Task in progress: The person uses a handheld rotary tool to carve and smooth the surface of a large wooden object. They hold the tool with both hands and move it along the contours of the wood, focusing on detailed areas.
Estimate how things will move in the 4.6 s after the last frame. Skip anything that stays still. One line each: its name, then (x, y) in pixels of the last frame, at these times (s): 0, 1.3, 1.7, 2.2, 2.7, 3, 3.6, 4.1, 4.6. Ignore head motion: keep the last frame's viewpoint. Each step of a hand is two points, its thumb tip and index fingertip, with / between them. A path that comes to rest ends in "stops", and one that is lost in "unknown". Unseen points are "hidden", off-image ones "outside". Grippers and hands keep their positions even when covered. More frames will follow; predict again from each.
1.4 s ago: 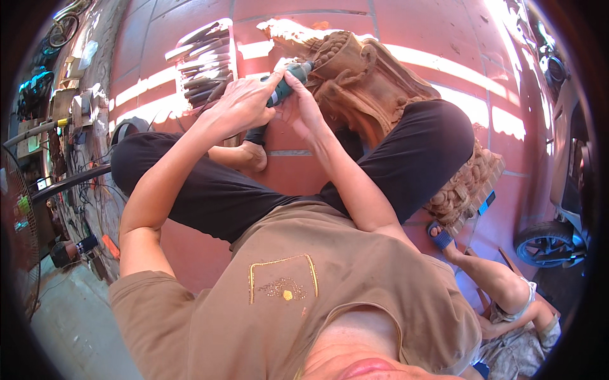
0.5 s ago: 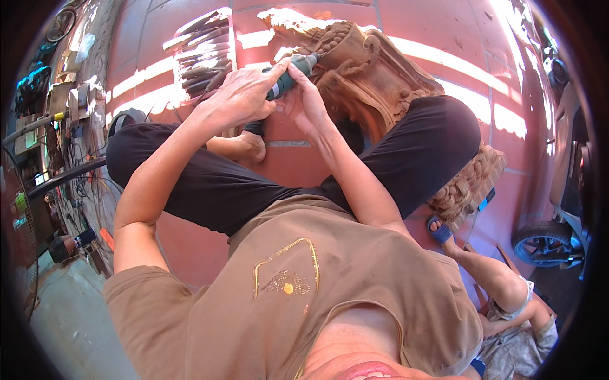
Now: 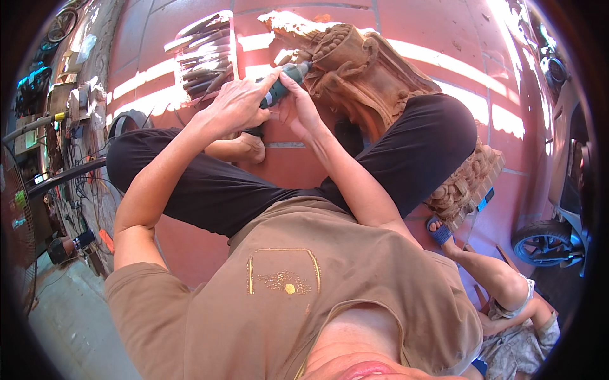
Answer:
green rotary tool: (281, 85) (279, 84) (274, 88) (275, 87) (283, 74) (283, 71) (281, 73) (285, 72) (286, 76)
left hand: (261, 109)/(277, 69) (259, 107)/(279, 65) (257, 110)/(273, 70) (258, 110)/(275, 70) (264, 96)/(280, 54) (267, 92)/(278, 51) (261, 94)/(278, 54) (267, 92)/(278, 52) (264, 96)/(282, 54)
right hand: (286, 74)/(270, 77) (285, 73)/(269, 76) (281, 75)/(266, 80) (282, 75)/(266, 80) (290, 61)/(273, 64) (294, 57)/(275, 59) (290, 61)/(271, 65) (293, 58)/(275, 60) (293, 64)/(274, 66)

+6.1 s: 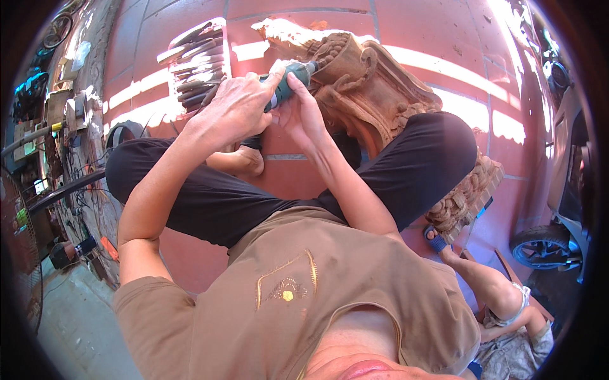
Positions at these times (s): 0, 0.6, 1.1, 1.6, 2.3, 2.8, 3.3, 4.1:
green rotary tool: (286, 85) (288, 89) (271, 70) (271, 63) (271, 63) (270, 64) (264, 66) (265, 66)
left hand: (260, 111)/(282, 64) (263, 114)/(283, 67) (258, 96)/(275, 48) (255, 91)/(273, 45) (260, 93)/(269, 46) (255, 89)/(273, 45) stops
right hand: (294, 76)/(275, 74) (297, 77)/(278, 75) (281, 59)/(264, 61) (280, 54)/(263, 55) (277, 55)/(265, 57) (278, 56)/(264, 57) (273, 57)/(255, 60) (274, 57)/(258, 59)

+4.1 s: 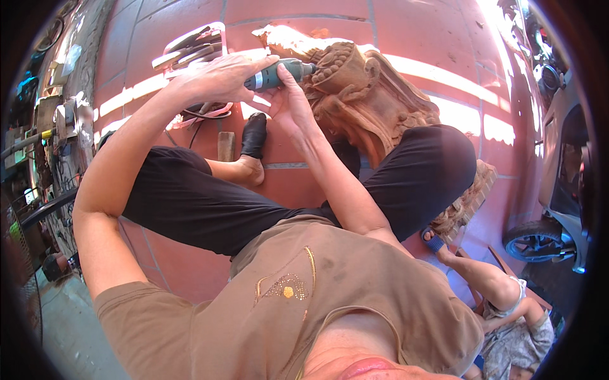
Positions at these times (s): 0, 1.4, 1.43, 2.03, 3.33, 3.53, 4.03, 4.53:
green rotary tool: (273, 75) (271, 79) (271, 80) (275, 79) (285, 71) (287, 71) stops
left hand: (262, 102)/(282, 55) (256, 108)/(277, 60) (257, 108)/(277, 59) (255, 103)/(277, 57) (256, 88)/(268, 70) (255, 91)/(271, 70) (257, 87)/(281, 64) (261, 87)/(289, 63)
right hand: (283, 66)/(264, 68) (281, 70)/(260, 72) (281, 69)/(261, 71) (285, 67)/(264, 68) (302, 73)/(271, 76) (304, 72)/(274, 75) (305, 69)/(273, 74) (306, 69)/(273, 70)

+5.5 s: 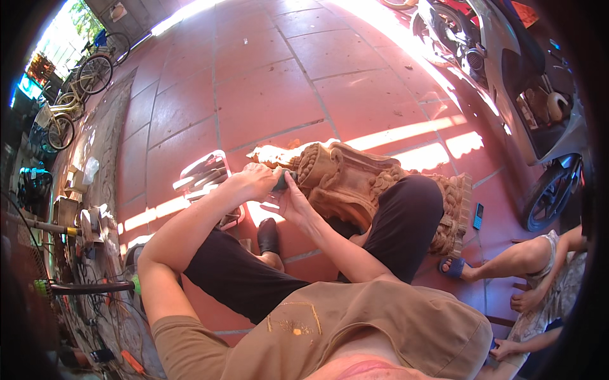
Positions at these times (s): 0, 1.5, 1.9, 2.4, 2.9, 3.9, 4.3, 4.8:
left hand: (262, 192)/(273, 175) (263, 196)/(274, 175) (265, 196)/(275, 174) (263, 199)/(277, 170) (267, 197)/(276, 175) (258, 200)/(275, 171) (276, 193)/(280, 162) (274, 187)/(283, 160)
right hand: (288, 171)/(268, 178) (289, 172)/(268, 180) (289, 172)/(268, 180) (289, 172)/(268, 180) (289, 172)/(268, 180) (283, 173)/(267, 177) (289, 165)/(272, 168) (291, 163)/(276, 167)

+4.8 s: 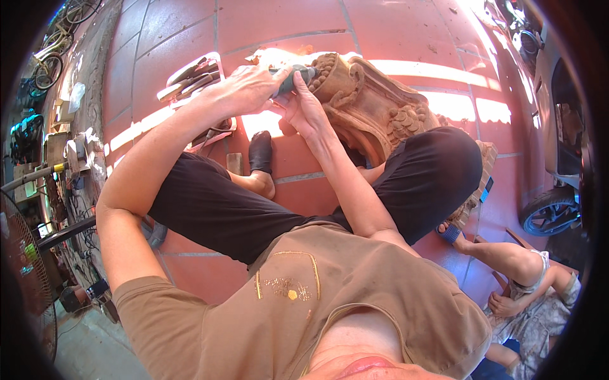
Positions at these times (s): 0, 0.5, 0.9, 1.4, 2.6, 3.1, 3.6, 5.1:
green rotary tool: (285, 83) (285, 84) (284, 84) (285, 84) (279, 89) (280, 90) (276, 93) (275, 94)
left hand: (273, 99)/(289, 67) (273, 104)/(287, 70) (267, 103)/(289, 67) (265, 99)/(288, 68) (259, 106)/(285, 71) (258, 107)/(286, 73) (262, 112)/(280, 77) (260, 115)/(275, 77)
right hand: (299, 72)/(279, 74) (297, 73)/(280, 75) (296, 73)/(279, 75) (297, 72)/(279, 74) (291, 77)/(272, 79) (291, 79)/(273, 80) (288, 81)/(270, 82) (285, 82)/(269, 83)

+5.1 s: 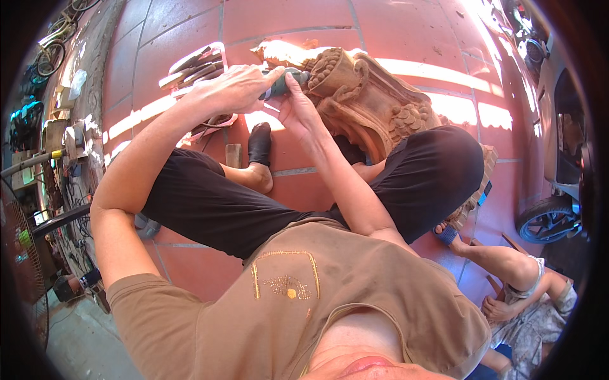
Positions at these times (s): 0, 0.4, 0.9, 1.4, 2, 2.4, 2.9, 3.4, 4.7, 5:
right hand: (289, 74)/(273, 74) (291, 73)/(274, 74) (287, 76)/(271, 78) (290, 73)/(274, 74) (287, 73)/(271, 75) (290, 74)/(273, 76) (290, 73)/(273, 74) (287, 76)/(270, 79) (300, 68)/(279, 68) (301, 69)/(281, 69)

